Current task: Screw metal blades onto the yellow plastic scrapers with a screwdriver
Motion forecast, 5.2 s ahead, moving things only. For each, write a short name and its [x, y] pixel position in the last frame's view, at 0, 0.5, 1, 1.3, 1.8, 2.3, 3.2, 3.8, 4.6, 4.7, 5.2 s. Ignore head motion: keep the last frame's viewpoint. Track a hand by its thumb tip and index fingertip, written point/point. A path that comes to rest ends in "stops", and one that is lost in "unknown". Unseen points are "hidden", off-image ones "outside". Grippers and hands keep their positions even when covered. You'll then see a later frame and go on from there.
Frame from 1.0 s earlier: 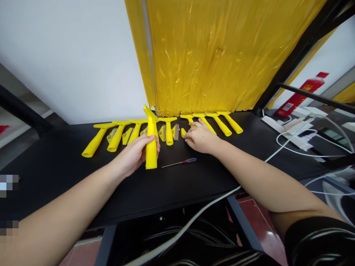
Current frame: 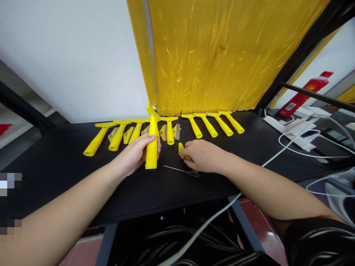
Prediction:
yellow plastic scraper handle: [152, 138] [152, 138] [152, 138] [153, 138] [156, 140] [156, 142] [164, 138] [165, 140] [165, 143] stops
yellow plastic clamp plate: [183, 151] [185, 158] [185, 158] [185, 158] [185, 158] [185, 157] [193, 132] [206, 155] stops
left hand: [158, 136]/[157, 143] [157, 135]/[158, 142] [158, 136]/[158, 142] [157, 138]/[160, 141] [160, 142]/[163, 143] [162, 143]/[163, 144] [162, 148]/[159, 150] [160, 150]/[162, 141] [159, 152]/[162, 143] stops
right hand: [186, 159]/[185, 161] [190, 142]/[188, 143] [184, 129]/[180, 130] [184, 132]/[184, 134] [191, 160]/[189, 157] [194, 161]/[187, 159] [193, 130]/[193, 119] [194, 149]/[191, 143] [196, 165]/[193, 159] stops

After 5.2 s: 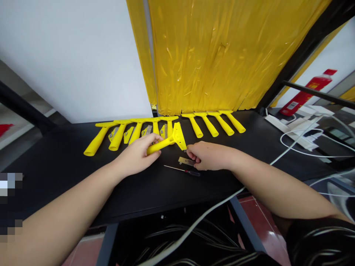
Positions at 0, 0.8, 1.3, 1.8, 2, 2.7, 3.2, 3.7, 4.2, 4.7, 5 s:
yellow plastic scraper handle: [166, 143] [165, 142] [167, 145] [167, 145] [167, 145] [167, 144] [167, 145] [169, 149] [170, 153] stops
metal scraper blade: [187, 162] [192, 145] [188, 139] [186, 140] [187, 136] [184, 136] [185, 138] [185, 144] [183, 150] stops
left hand: [160, 152]/[162, 143] [159, 151]/[161, 143] [159, 153]/[164, 145] [159, 152]/[165, 145] [159, 152]/[165, 144] [160, 152]/[163, 144] [160, 152]/[165, 144] [162, 154]/[175, 144] [164, 158]/[180, 152] [163, 158]/[179, 151] [162, 157]/[179, 149]
right hand: [198, 165]/[194, 161] [191, 148]/[192, 146] [182, 142]/[190, 139] [181, 142]/[185, 139] [182, 136]/[187, 134] [186, 140]/[182, 141] [181, 143]/[189, 134] [177, 147]/[182, 144] [176, 141]/[181, 142] [179, 140]/[184, 143] [201, 155]/[202, 150]

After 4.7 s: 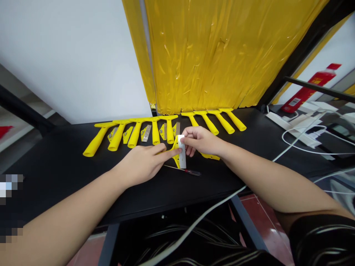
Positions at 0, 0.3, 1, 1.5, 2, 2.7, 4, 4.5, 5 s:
yellow plastic clamp plate: [210, 156] [206, 154] [200, 158] [202, 153] [191, 130] [184, 139] [175, 147] stops
left hand: [163, 158]/[179, 151] [162, 157]/[178, 149] [162, 156]/[178, 147] [162, 156]/[177, 145] [162, 156]/[173, 146] [162, 156]/[169, 147] [163, 155]/[173, 148] [163, 155]/[174, 148] [162, 156]/[174, 150]
right hand: [178, 139]/[184, 143] [201, 154]/[202, 149] [206, 162]/[202, 157] [203, 151]/[197, 151] [195, 127]/[192, 130] [186, 141]/[188, 126] [173, 151]/[178, 146] [189, 146]/[186, 148] [188, 150]/[186, 153]

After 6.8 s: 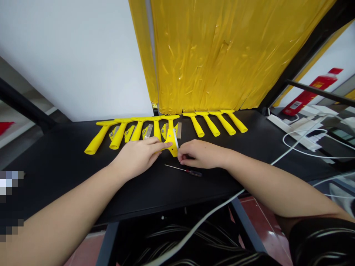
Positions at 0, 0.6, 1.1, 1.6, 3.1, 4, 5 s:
yellow plastic clamp plate: [172, 142] [176, 142] [177, 143] [177, 143] [176, 145] [174, 141] [178, 146]
metal scraper blade: [176, 140] [181, 141] [182, 141] [182, 141] [181, 142] [178, 139] [182, 145]
right hand: [183, 161]/[182, 164] [176, 154]/[184, 141] [176, 156]/[173, 144] [177, 155]/[171, 142] [178, 157]/[177, 148] [172, 153]/[177, 141] [192, 146]/[187, 146]

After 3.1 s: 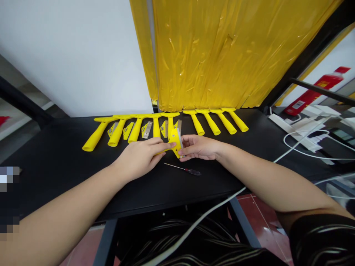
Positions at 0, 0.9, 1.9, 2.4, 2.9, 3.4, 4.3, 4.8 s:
yellow plastic scraper handle: [167, 146] [165, 146] [169, 147] [168, 146] [152, 156] [153, 159] [151, 161] [149, 153]
metal scraper blade: [180, 141] [178, 138] [182, 144] [181, 142] [172, 123] [174, 126] [177, 132] [167, 123]
small silver screw: hidden hidden hidden [189, 144] [181, 137] [178, 142] hidden hidden
left hand: [163, 152]/[175, 145] [162, 152]/[172, 143] [164, 153]/[175, 147] [164, 154]/[174, 148] [165, 147]/[161, 135] [167, 149]/[163, 136] [165, 153]/[164, 139] [162, 143]/[155, 131]
right hand: [177, 156]/[176, 147] [171, 152]/[176, 140] [192, 145]/[186, 144] [194, 146]/[192, 148] [180, 142]/[185, 138] [176, 144]/[182, 144] [182, 152]/[183, 142] [189, 170]/[192, 156]

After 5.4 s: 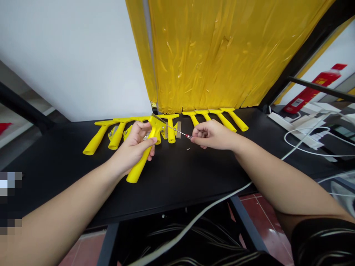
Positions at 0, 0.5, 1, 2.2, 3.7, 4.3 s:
small screwdriver: [187, 137] [186, 138] [186, 138] [186, 136] [186, 130] [185, 129]
right hand: [191, 142]/[195, 142] [190, 143]/[195, 143] [190, 143]/[195, 143] [189, 142]/[195, 141] [188, 125]/[191, 135] [186, 133]/[188, 130]

